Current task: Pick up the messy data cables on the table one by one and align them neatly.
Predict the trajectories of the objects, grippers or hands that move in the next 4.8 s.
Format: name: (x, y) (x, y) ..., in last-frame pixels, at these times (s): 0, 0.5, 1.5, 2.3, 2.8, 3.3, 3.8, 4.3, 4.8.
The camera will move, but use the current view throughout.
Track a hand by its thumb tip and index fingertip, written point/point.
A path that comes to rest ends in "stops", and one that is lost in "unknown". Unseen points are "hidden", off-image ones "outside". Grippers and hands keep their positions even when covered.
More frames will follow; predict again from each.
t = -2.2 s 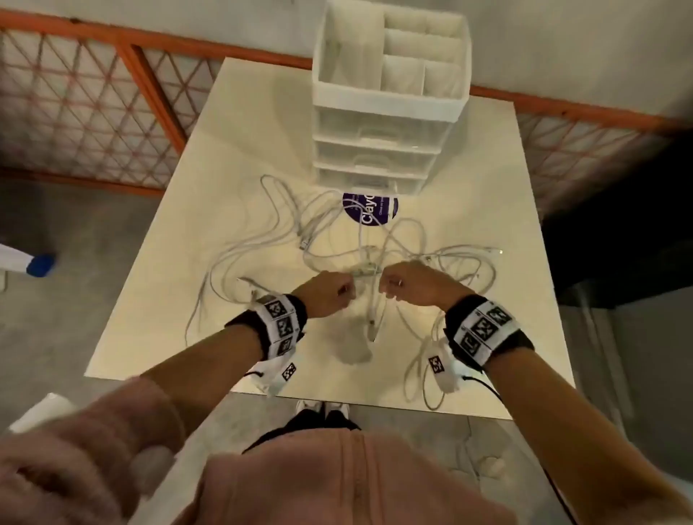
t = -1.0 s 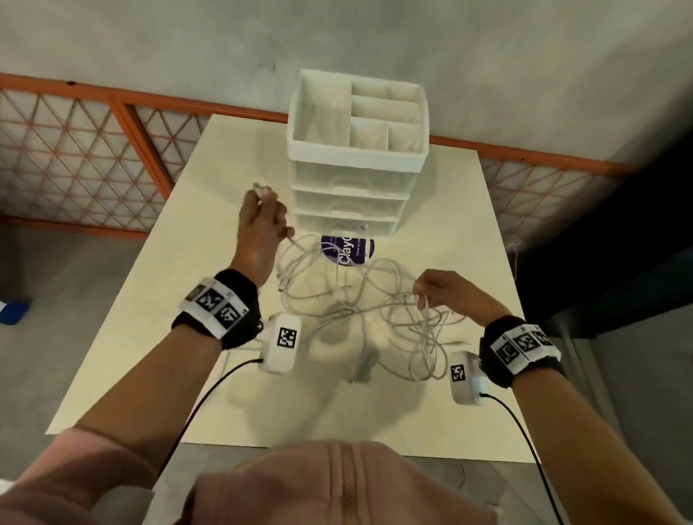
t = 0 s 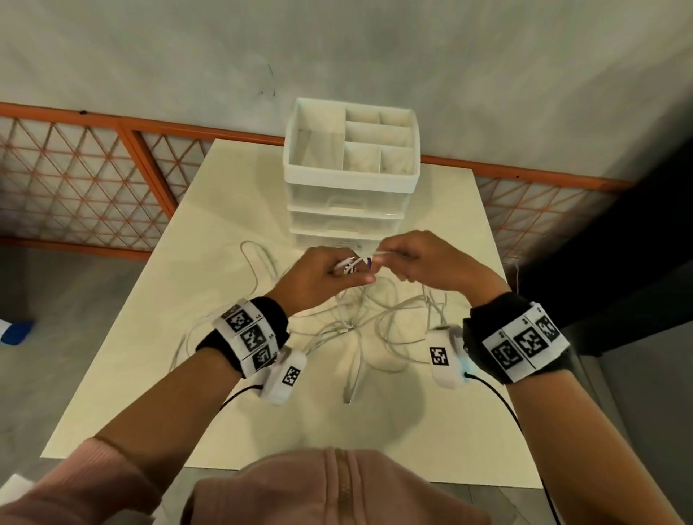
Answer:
bunch of white data cables: (357, 308) (345, 310) (336, 316) (314, 309) (332, 307) (338, 308) (346, 306) stops
left hand: (370, 274)/(365, 274) (265, 215)/(263, 241) (299, 278)/(284, 276) (286, 200)/(295, 234) (311, 262)/(302, 279) (253, 254)/(244, 260) (330, 242)/(316, 267) (264, 184)/(256, 212) (279, 269)/(262, 253)
right hand: (375, 257)/(375, 268) (418, 282)/(412, 299) (363, 366)/(359, 363) (300, 306)/(317, 304) (335, 254)/(354, 257) (398, 225)/(394, 240) (363, 199)/(364, 231) (395, 240)/(422, 275) (393, 194)/(397, 218)

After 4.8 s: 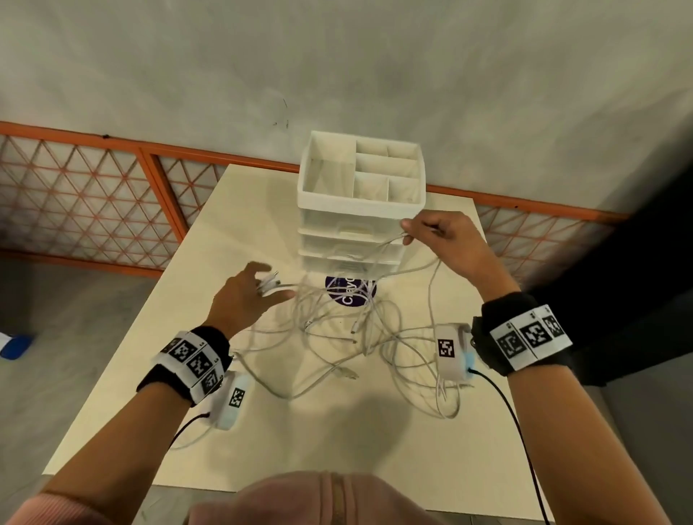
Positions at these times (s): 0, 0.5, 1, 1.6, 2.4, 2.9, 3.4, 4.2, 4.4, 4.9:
bunch of white data cables: (357, 330) (350, 330) (341, 336) (321, 376) (315, 370) (320, 373) (321, 359) (331, 349) (337, 352) (333, 357)
left hand: (291, 289)/(274, 274) (329, 235)/(325, 259) (279, 247)/(273, 260) (243, 404)/(217, 415) (246, 428)/(236, 437) (284, 379)/(278, 358) (315, 267)/(316, 280) (315, 256)/(301, 273) (330, 269)/(312, 283) (261, 242)/(245, 266)
right hand: (402, 222)/(405, 244) (355, 258)/(373, 266) (408, 237)/(397, 246) (368, 373)/(390, 416) (345, 379)/(329, 381) (335, 300)/(331, 294) (303, 264)/(308, 254) (367, 260)/(363, 272) (344, 230)/(344, 249) (389, 282)/(387, 293)

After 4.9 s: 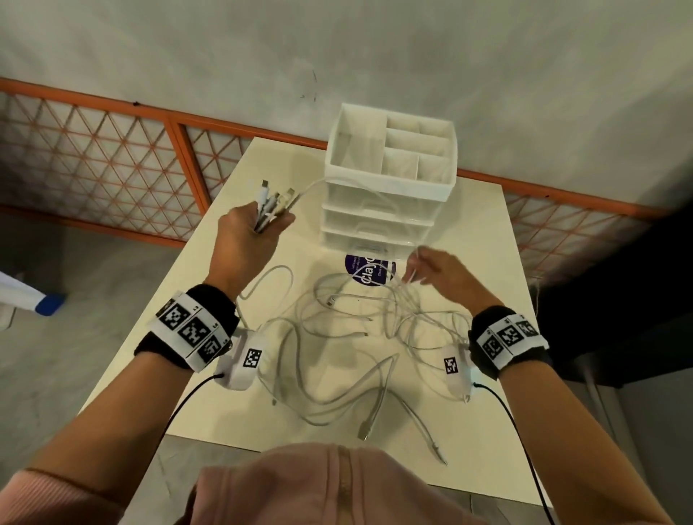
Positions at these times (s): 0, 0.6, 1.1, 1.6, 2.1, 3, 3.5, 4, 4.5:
bunch of white data cables: (352, 330) (358, 337) (349, 343) (344, 343) (335, 348) (348, 344) (352, 336) (367, 341) (365, 341)
left hand: (289, 211)/(271, 234) (293, 284)/(275, 279) (276, 315)/(270, 319) (295, 299)/(282, 317) (329, 284)/(311, 285) (339, 273)/(325, 253) (280, 230)/(279, 241) (331, 256)/(321, 256) (314, 246)/(318, 256)
right hand: (412, 261)/(409, 272) (428, 200)/(413, 210) (423, 401)/(423, 402) (359, 337)/(364, 326) (318, 269)/(320, 261) (366, 267)/(365, 286) (437, 308)/(446, 322) (418, 249)/(413, 271) (428, 298)/(441, 318)

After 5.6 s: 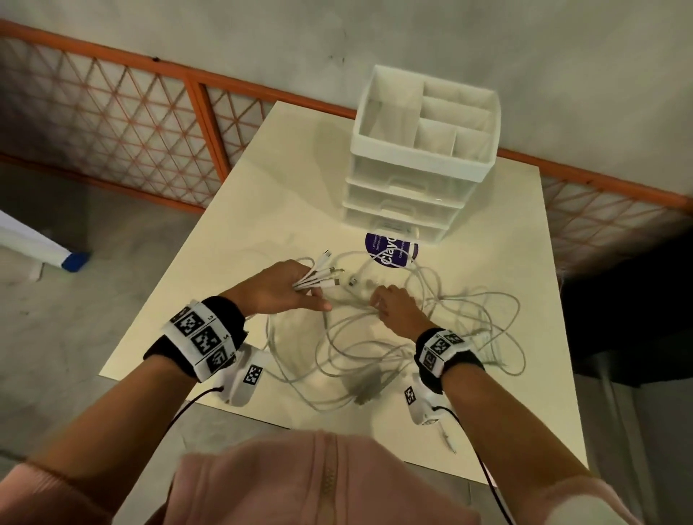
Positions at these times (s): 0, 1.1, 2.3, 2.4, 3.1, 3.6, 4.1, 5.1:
bunch of white data cables: (363, 330) (360, 328) (377, 336) (376, 336) (390, 337) (389, 347) (391, 339) (347, 339)
left hand: (331, 306)/(318, 303) (319, 179)/(331, 219) (378, 248)/(371, 251) (364, 240)/(353, 247) (358, 259)/(334, 264) (380, 260)/(373, 267) (352, 261)/(337, 262) (278, 257)/(281, 253)
right hand: (381, 313)/(374, 304) (332, 304)/(332, 291) (395, 244)/(396, 269) (405, 278)/(413, 291) (486, 197)/(496, 193) (420, 265)/(424, 265) (515, 281)/(503, 294) (465, 311)/(450, 309)

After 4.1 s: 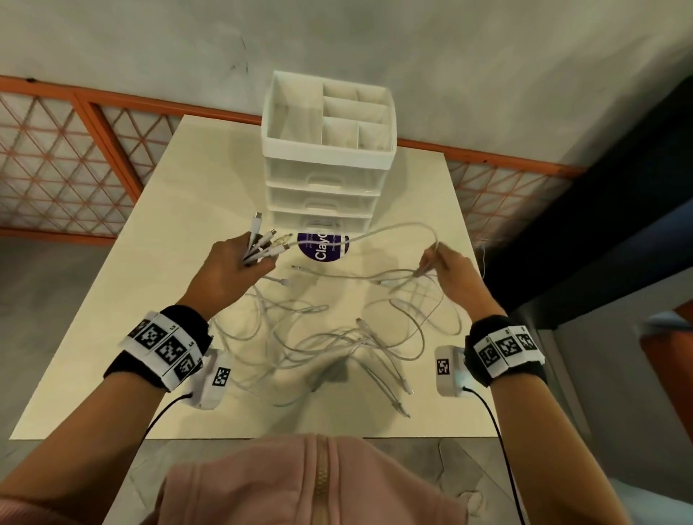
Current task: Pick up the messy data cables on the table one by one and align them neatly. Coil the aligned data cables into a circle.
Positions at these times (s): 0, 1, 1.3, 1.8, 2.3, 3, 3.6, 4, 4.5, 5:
bunch of white data cables: (330, 325) (290, 335) (284, 323) (286, 318) (290, 314) (304, 317) (317, 316) (318, 316) (321, 311) (324, 309)
left hand: (278, 257)/(265, 261) (204, 267)/(206, 263) (215, 260)/(210, 260) (241, 246)/(240, 245) (264, 212)/(271, 221) (286, 199)/(295, 196) (312, 214)/(320, 214) (317, 212)/(329, 231) (321, 213)/(332, 229) (324, 211)/(334, 237)
right hand: (430, 251)/(423, 264) (396, 287)/(384, 289) (331, 274)/(326, 264) (284, 242)/(278, 243) (282, 213)/(279, 215) (291, 225)/(301, 212) (316, 203)/(319, 191) (326, 200)/(315, 178) (328, 202)/(326, 198) (339, 192)/(338, 188)

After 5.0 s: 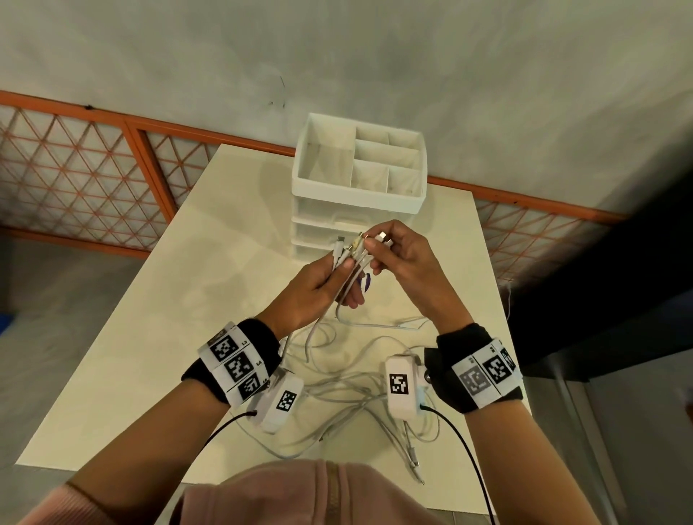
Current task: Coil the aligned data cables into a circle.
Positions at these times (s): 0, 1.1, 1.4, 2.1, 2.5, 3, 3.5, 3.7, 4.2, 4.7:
bunch of white data cables: (341, 363) (328, 360) (326, 359) (332, 362) (331, 359) (325, 360) (314, 342) (318, 337) (354, 306) (368, 263)
left hand: (349, 260)/(357, 285) (338, 249)/(354, 278) (347, 261)/(353, 286) (349, 273)/(337, 273) (347, 267)/(346, 264) (347, 259)/(346, 265) (289, 191)/(290, 219) (271, 181)/(273, 214) (330, 267)/(308, 265) (275, 200)/(268, 218)
right hand: (366, 242)/(365, 236) (340, 250)/(334, 247) (339, 250)/(331, 248) (347, 223)/(331, 258) (350, 235)/(333, 246) (343, 227)/(329, 213) (303, 285)/(320, 301) (311, 291)/(335, 305) (331, 263)/(334, 252) (358, 262)/(373, 272)

